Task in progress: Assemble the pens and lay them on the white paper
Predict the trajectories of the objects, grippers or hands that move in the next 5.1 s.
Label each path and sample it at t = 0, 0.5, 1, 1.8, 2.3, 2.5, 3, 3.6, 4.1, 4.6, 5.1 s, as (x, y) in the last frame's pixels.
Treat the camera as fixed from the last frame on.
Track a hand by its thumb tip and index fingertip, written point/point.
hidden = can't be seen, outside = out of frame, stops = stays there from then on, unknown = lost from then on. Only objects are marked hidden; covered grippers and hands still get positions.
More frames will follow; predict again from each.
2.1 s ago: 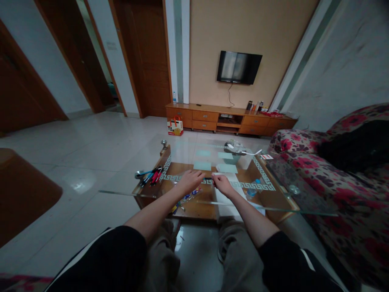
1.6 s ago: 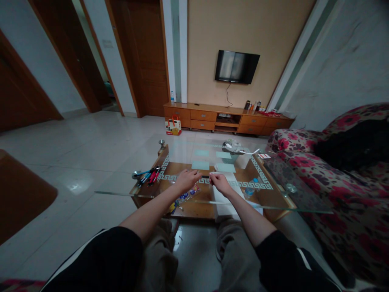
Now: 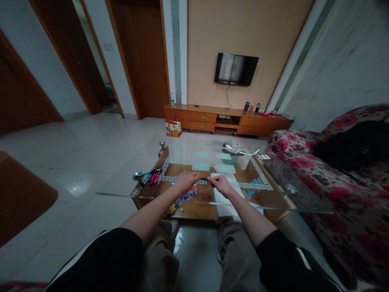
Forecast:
right hand: (208, 178)/(209, 185) (207, 182)/(208, 180) (210, 176)/(211, 184) (210, 177)/(210, 179) (210, 177)/(210, 178) (210, 177)/(210, 178) (211, 182)/(211, 182) (207, 184)/(206, 183) (205, 183)/(206, 175) (204, 180)/(203, 182) (202, 182)/(203, 182)

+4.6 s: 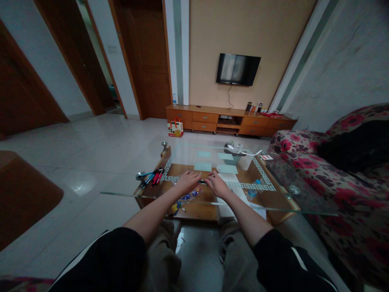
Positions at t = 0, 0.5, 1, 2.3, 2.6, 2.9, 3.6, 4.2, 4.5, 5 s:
right hand: (206, 180)/(206, 182) (204, 182)/(205, 182) (205, 182)/(205, 182) (205, 182)/(205, 181) (206, 182)/(205, 181) (206, 182)/(205, 180) (207, 182)/(206, 179) (212, 180)/(211, 177) (216, 179)/(213, 177) (215, 180)/(212, 177)

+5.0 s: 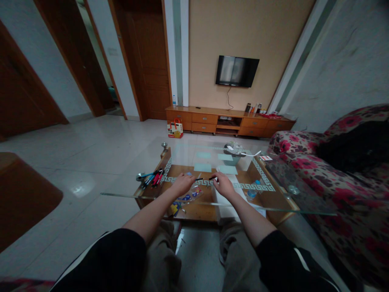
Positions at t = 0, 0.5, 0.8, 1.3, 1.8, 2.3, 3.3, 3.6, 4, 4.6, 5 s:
right hand: (215, 180)/(212, 178) (212, 183)/(209, 182) (211, 184)/(209, 182) (211, 186)/(209, 180) (207, 182)/(205, 178) (206, 182)/(205, 182) (206, 181)/(205, 180) (206, 181)/(206, 181) (206, 181)/(206, 181) (206, 184)/(205, 178) (206, 181)/(207, 181)

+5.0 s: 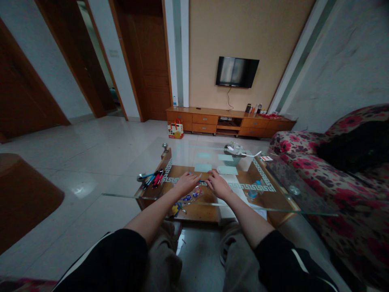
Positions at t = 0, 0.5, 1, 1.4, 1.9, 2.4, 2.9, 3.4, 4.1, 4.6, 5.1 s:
black pen grip section: (205, 181) (205, 179) (207, 177) (210, 175) (219, 176) (215, 180) (214, 182) (214, 182) hidden hidden (213, 184)
right hand: (207, 181)/(207, 182) (207, 182)/(207, 179) (207, 180)/(207, 177) (212, 174)/(212, 173) (218, 178)/(216, 175) (214, 185)/(212, 181) (215, 186)/(211, 181) (215, 187)/(211, 182) (212, 179)/(210, 177) (212, 180)/(210, 179) (222, 182)/(221, 182)

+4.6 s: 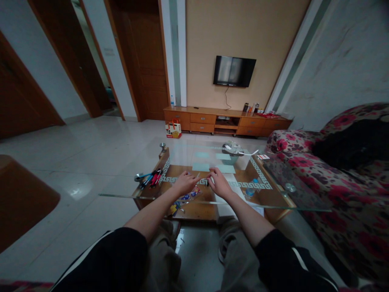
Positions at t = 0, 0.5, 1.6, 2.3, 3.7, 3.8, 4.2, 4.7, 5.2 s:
thin white pen refill: hidden hidden hidden hidden hidden hidden hidden (204, 178) (208, 189)
right hand: (210, 179)/(208, 177) (220, 180)/(219, 180) (218, 180)/(216, 178) (216, 184)/(212, 180) (218, 181)/(215, 175) (218, 176)/(216, 172) (209, 180)/(207, 177) (212, 179)/(211, 178) (219, 189)/(218, 190)

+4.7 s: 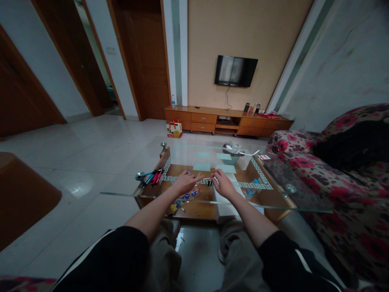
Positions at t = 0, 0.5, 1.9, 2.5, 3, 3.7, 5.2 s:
dark pen barrel: (197, 178) (195, 177) (197, 173) (200, 170) (200, 175) (195, 178) (191, 180)
thin white pen refill: (204, 178) (208, 189) stops
left hand: (194, 182)/(203, 177) (193, 182)/(197, 179) (198, 177)/(202, 175) (204, 180)/(209, 180) (199, 177)/(205, 172) (197, 179)/(198, 177) (192, 180)/(192, 175)
right hand: (213, 179)/(211, 178) (219, 189)/(218, 190) (220, 174)/(217, 176) (214, 182)/(210, 180) (217, 181)/(218, 175) (223, 184)/(221, 182) (228, 182)/(224, 181)

